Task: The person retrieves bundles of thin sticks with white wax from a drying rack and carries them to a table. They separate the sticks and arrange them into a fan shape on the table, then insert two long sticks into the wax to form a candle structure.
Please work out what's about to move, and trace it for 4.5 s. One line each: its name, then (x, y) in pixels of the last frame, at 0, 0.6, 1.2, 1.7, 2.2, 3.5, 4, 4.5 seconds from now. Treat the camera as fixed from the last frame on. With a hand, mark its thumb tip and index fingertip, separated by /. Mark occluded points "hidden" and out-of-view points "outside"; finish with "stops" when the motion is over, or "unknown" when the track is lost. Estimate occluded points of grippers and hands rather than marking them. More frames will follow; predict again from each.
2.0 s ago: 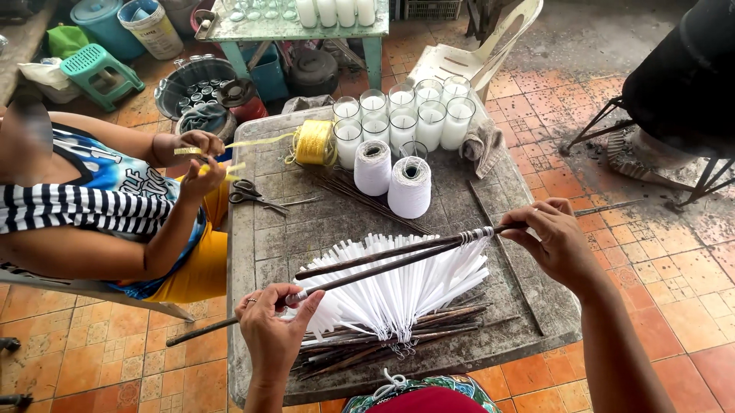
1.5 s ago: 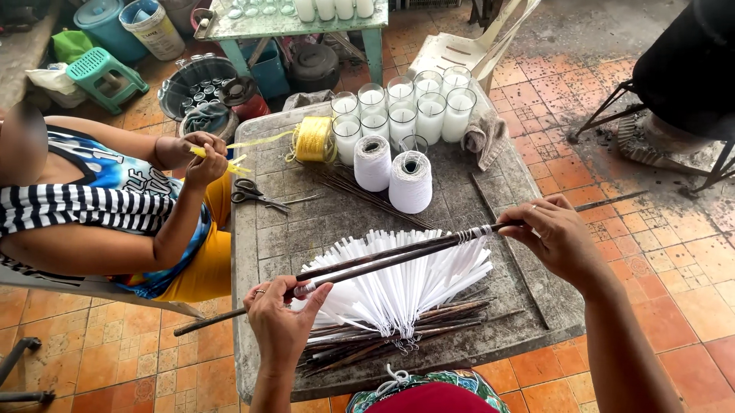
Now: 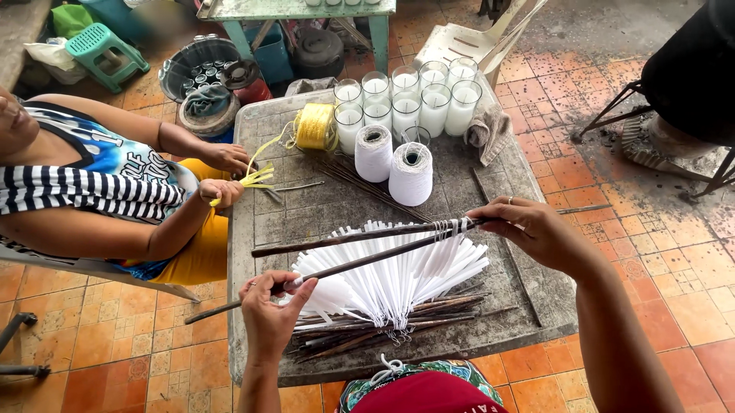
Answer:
dark stick with a large bunch of white candles: (331, 272) (319, 272) (343, 267) (425, 247) (462, 238) (420, 225) (350, 266) (270, 293)
long brown wooden stick: (419, 228) (433, 226) (406, 204) (389, 240) (450, 219) (438, 242) stops
reddish stick with a small bunch of white candles: hidden hidden hidden hidden hidden hidden (407, 316) (390, 176)
left hand: (314, 285)/(297, 283) (299, 284)/(280, 283) (322, 296)/(320, 292) (405, 296)/(410, 287) (441, 285)/(439, 280) (413, 277)/(411, 281) (343, 328)/(340, 330) (292, 355)/(290, 359)
right hand: (488, 229)/(470, 213) (483, 232)/(476, 222) (469, 226)/(464, 208) (431, 266)/(426, 254) (487, 280)/(488, 265) (477, 265)/(478, 256) (405, 324)/(409, 317) (417, 209)/(424, 198)

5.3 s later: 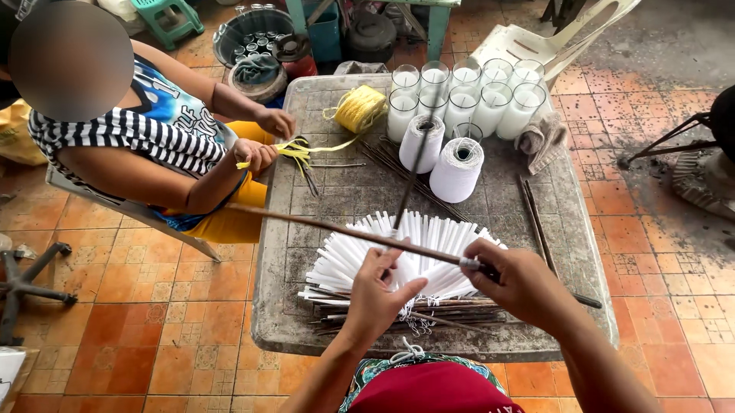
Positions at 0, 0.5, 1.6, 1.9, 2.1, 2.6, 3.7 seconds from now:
dark stick with a large bunch of white candles: (396, 227) (421, 232) (395, 227) (408, 237) (410, 239) (397, 243) (383, 273)
reddish stick with a small bunch of white candles: (425, 251) (407, 267) (403, 267) (397, 266) (398, 265) (408, 268) (465, 223)
left hand: (424, 282)/(406, 238) (430, 287)/(429, 257) (410, 282)/(410, 260) (411, 283)/(415, 266) (410, 285)/(415, 266) (384, 279)/(374, 247) (370, 283)/(369, 282)
right hand: (466, 277)/(469, 269) (455, 283)/(449, 270) (450, 275)/(450, 274) (452, 268)/(453, 264) (450, 267)/(451, 262) (470, 219)/(481, 215) (534, 188)/(526, 185)

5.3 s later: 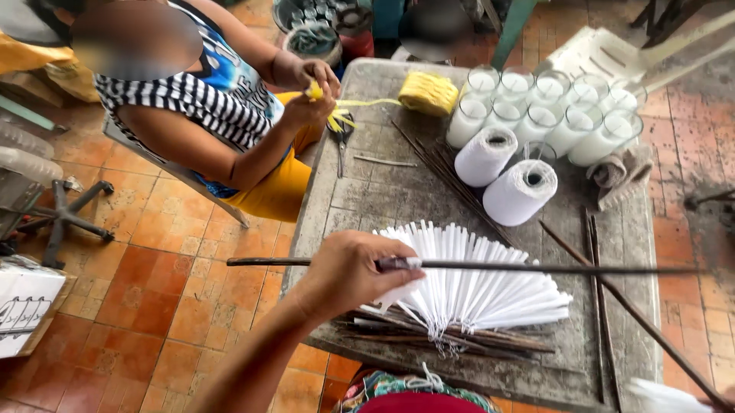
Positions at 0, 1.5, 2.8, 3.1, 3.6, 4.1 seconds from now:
dark stick with a large bunch of white candles: (431, 265) (462, 332) (468, 331) (449, 300) (379, 214) (366, 252)
left hand: (417, 274)/(421, 263) (483, 349)/(479, 334) (492, 347)/(483, 329) (461, 311)/(450, 294) (378, 222)/(376, 211) (348, 265)/(351, 256)

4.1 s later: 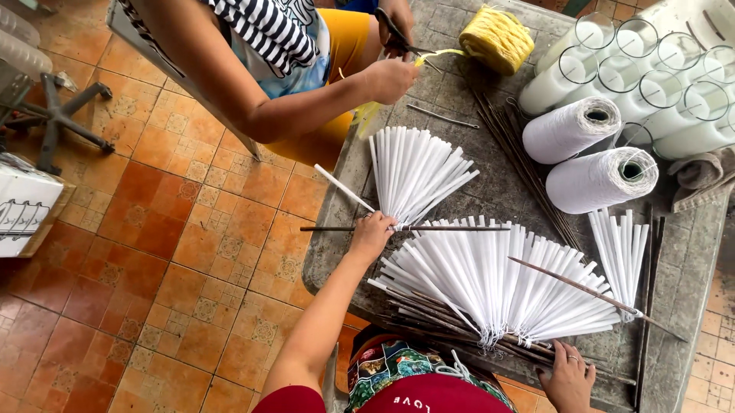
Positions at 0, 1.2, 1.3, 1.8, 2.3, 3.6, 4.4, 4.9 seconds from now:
left hand: (392, 233)/(396, 223) (593, 241)/(588, 233) (606, 239)/(589, 223) (643, 224)/(633, 234) (646, 230)/(633, 227) (646, 231)/(633, 232) (669, 297)/(686, 280) (527, 360)/(539, 335)
right hand: (537, 373)/(555, 343) (604, 255)/(615, 252) (608, 257)/(620, 255) (624, 262)/(634, 261) (633, 263)/(645, 265) (628, 271)/(637, 273) (650, 305)/(659, 308) (549, 366)/(562, 344)

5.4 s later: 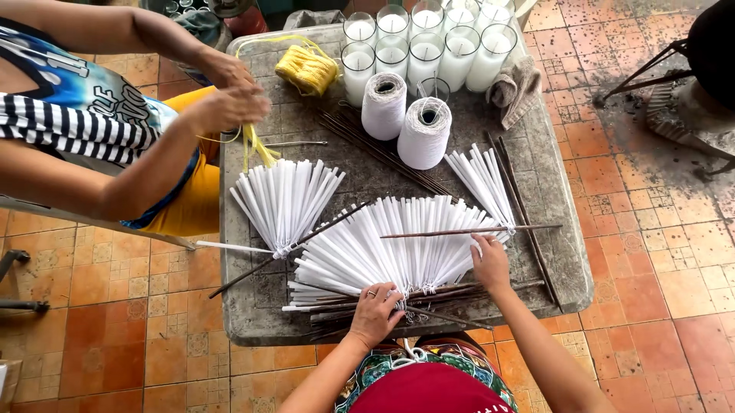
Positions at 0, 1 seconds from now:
left hand: (403, 312)/(401, 298) (462, 260)/(470, 256)
right hand: (471, 247)/(472, 237) (567, 349)/(579, 341)

